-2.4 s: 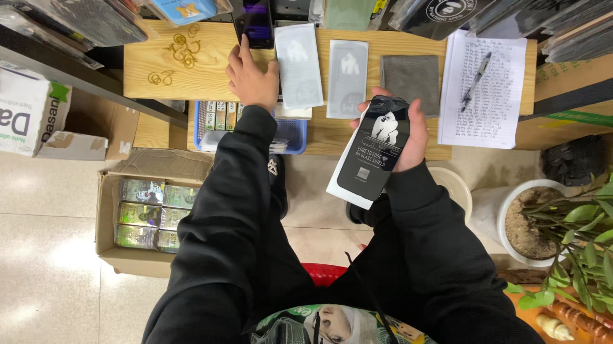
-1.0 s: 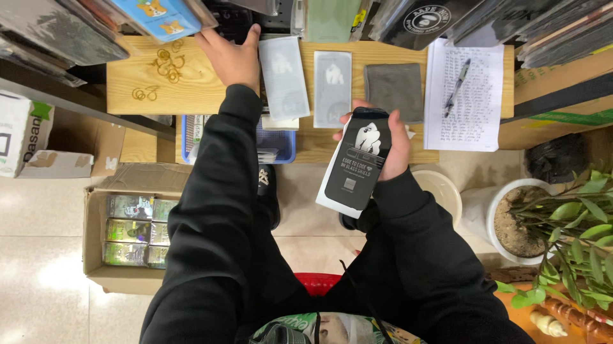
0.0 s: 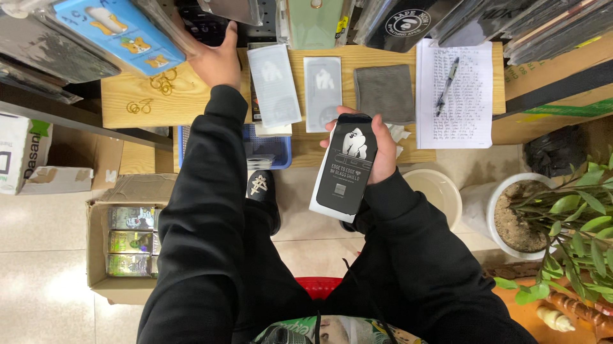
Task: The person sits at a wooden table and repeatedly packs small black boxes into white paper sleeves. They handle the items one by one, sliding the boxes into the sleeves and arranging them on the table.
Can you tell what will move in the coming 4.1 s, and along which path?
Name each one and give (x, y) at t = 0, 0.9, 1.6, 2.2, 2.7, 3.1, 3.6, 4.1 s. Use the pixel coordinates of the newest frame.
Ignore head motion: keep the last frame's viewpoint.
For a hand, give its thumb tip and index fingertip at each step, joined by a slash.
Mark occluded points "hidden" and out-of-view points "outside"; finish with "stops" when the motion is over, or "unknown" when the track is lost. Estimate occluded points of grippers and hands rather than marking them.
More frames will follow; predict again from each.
black smartphone: (204, 23) (210, 47) stops
black glass screen protector: (347, 164) (351, 175) (315, 175) (267, 141) (317, 181) (276, 140) (305, 168) (318, 177)
white paper sleeve: (330, 182) (332, 197) (303, 185) (253, 151) (300, 184) (262, 153) (297, 179) (303, 181)
left hand: (233, 11)/(156, 6) (322, 154)/(381, 175) (287, 145)/(320, 139) (228, 121)/(287, 112) (309, 155)/(332, 148) (249, 130)/(290, 120) (290, 143)/(312, 140) (306, 151)/(331, 142)
right hand: (378, 121)/(339, 116) (400, 121)/(350, 109) (332, 180)/(319, 129) (283, 247)/(256, 209) (337, 179)/(320, 131) (289, 243)/(263, 201) (309, 199)/(287, 159) (319, 190)/(310, 136)

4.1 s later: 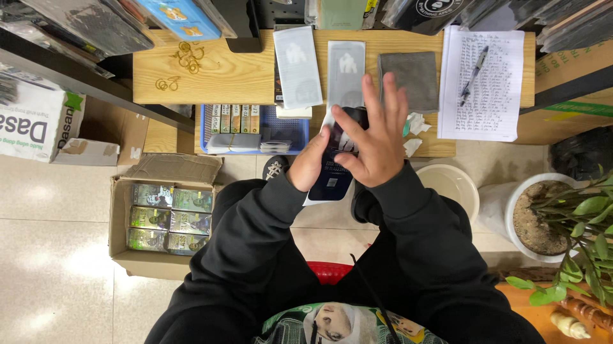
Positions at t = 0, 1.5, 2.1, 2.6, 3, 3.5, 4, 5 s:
black glass screen protector: (338, 156) (292, 120) (280, 108) (295, 116) (281, 111) (283, 112) (294, 117) (342, 153)
white paper sleeve: (323, 161) (289, 126) (280, 119) (287, 132) (281, 128) (279, 124) (276, 122) (330, 148)
left hand: (328, 130)/(352, 123) (261, 98)/(316, 98) (240, 94)/(287, 83) (262, 101)/(312, 93) (239, 91)/(291, 83) (243, 96)/(289, 86) (276, 106)/(290, 86) (354, 185)/(337, 97)
right hand: (340, 166)/(333, 112) (329, 197)/(313, 141) (320, 202)/(300, 155) (313, 208)/(295, 168) (331, 189)/(314, 153) (330, 201)/(315, 159) (319, 215)/(300, 180) (367, 163)/(349, 125)

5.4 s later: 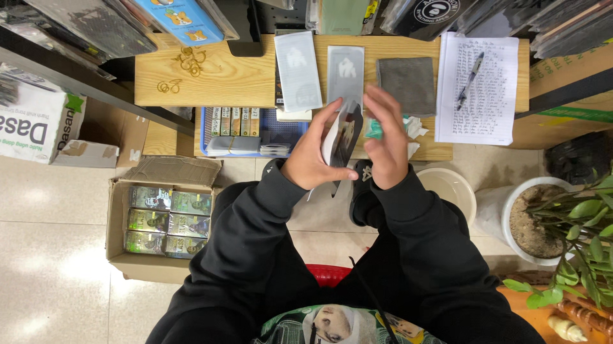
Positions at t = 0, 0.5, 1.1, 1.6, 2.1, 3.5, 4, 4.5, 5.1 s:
black glass screen protector: (346, 146) (375, 140) (369, 147) (366, 147) (366, 151) (344, 137) (345, 141) stops
white paper sleeve: (330, 145) (316, 137) (320, 138) (320, 138) (319, 137) (332, 142) (322, 158) stops
left hand: (361, 182)/(340, 100) (336, 137)/(309, 91) (338, 137)/(325, 98) (337, 135)/(324, 98) (337, 135)/(330, 105) (352, 149)/(347, 108) (322, 134)/(361, 139) (320, 139)/(362, 141) (318, 136)/(362, 146)
right hand: (367, 146)/(368, 100) (415, 114)/(382, 85) (410, 120)/(371, 95) (410, 110)/(369, 98) (407, 125)/(362, 102) (367, 127)/(363, 95) (378, 129)/(380, 103) (380, 136)/(385, 111) (379, 132)/(382, 107)

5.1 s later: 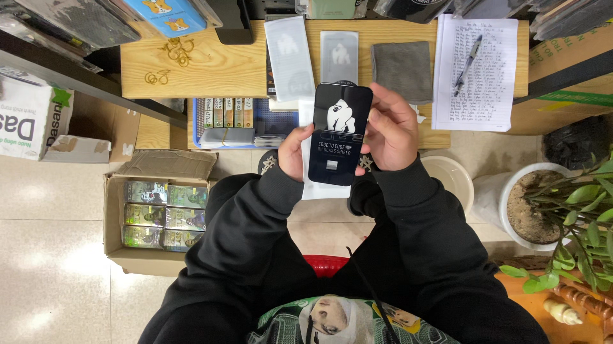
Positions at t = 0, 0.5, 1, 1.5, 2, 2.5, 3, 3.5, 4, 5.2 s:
black glass screen protector: (339, 134) (337, 131) (363, 143) (390, 142) (382, 141) (398, 126) (404, 124) (386, 120) (332, 148) hidden
white paper sleeve: (314, 152) (314, 149) (337, 162) (336, 131) (334, 138) (333, 156) (342, 177) (354, 187) (331, 158) (306, 128)
left hand: (309, 125)/(355, 135) (312, 124)/(353, 125) (340, 129)/(360, 132) (335, 129)/(320, 145) (337, 138)/(338, 135) (342, 137)/(322, 151) (357, 172)/(340, 175) (365, 170)/(371, 160) (336, 128)/(334, 127) (280, 87)/(289, 98)
right hand: (373, 119)/(374, 93) (370, 114)/(372, 88) (407, 110)/(372, 80) (425, 110)/(395, 67) (384, 115)/(383, 63) (450, 89)/(408, 65) (460, 82)/(404, 68) (436, 84)/(389, 68) (350, 123)/(339, 102) (302, 166)/(300, 166)

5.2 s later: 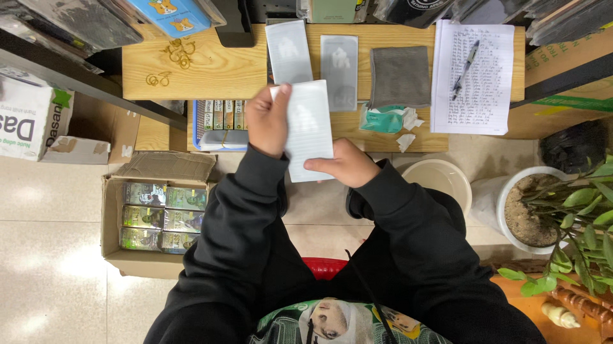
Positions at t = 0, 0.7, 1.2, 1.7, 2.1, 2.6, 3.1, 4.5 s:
white paper sleeve: (306, 130) (353, 127) (358, 137) (350, 128) (305, 91) (300, 102) (326, 72) (286, 53)
left hand: (281, 90)/(289, 100) (338, 122)/(331, 142) (351, 133)/(334, 149) (334, 122)/(331, 143) (281, 94)/(298, 111) (242, 77)/(249, 79) (290, 89)/(285, 69) (308, 90)/(279, 61)
right hand: (302, 168)/(300, 167) (347, 115)/(343, 126) (377, 95)/(377, 105) (379, 94)/(378, 104) (316, 143)/(318, 161) (322, 147)/(323, 160) (326, 109)/(327, 116) (331, 101)/(364, 82)

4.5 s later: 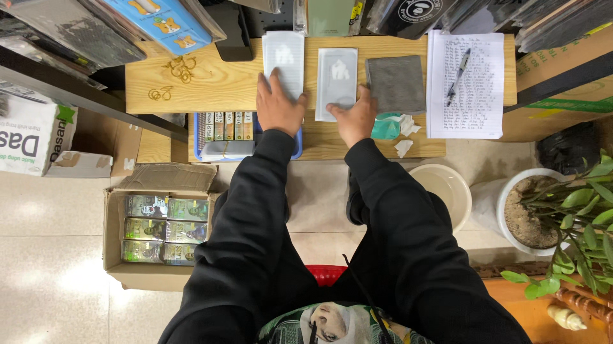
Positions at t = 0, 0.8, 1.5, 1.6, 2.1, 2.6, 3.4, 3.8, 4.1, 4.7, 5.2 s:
white paper sleeve: (336, 84) (335, 97) (339, 120) (339, 123) (341, 123) (369, 157) (378, 162) (389, 174) (391, 183) (376, 188) (358, 165)
black glass screen protector: hidden hidden hidden (316, 113) (316, 99) (355, 142) (359, 142) (388, 121) (394, 120) (369, 135) (339, 148)
left hand: (305, 101)/(276, 74) (298, 85)/(291, 71) (281, 94)/(342, 107) (284, 95)/(343, 110) (289, 95)/(338, 104) (339, 130)/(374, 141) (345, 138)/(378, 145) (356, 147)/(393, 155) (357, 157)/(397, 165) (341, 139)/(386, 152) (319, 121)/(360, 131)
right hand: (328, 111)/(359, 92) (342, 119)/(342, 122) (312, 157)/(315, 165) (313, 159)/(317, 163) (350, 126)/(343, 127) (377, 107)/(377, 113) (380, 103)/(382, 111) (421, 86)/(396, 74) (434, 76)/(399, 71) (412, 78)/(370, 81) (377, 101)/(356, 83)

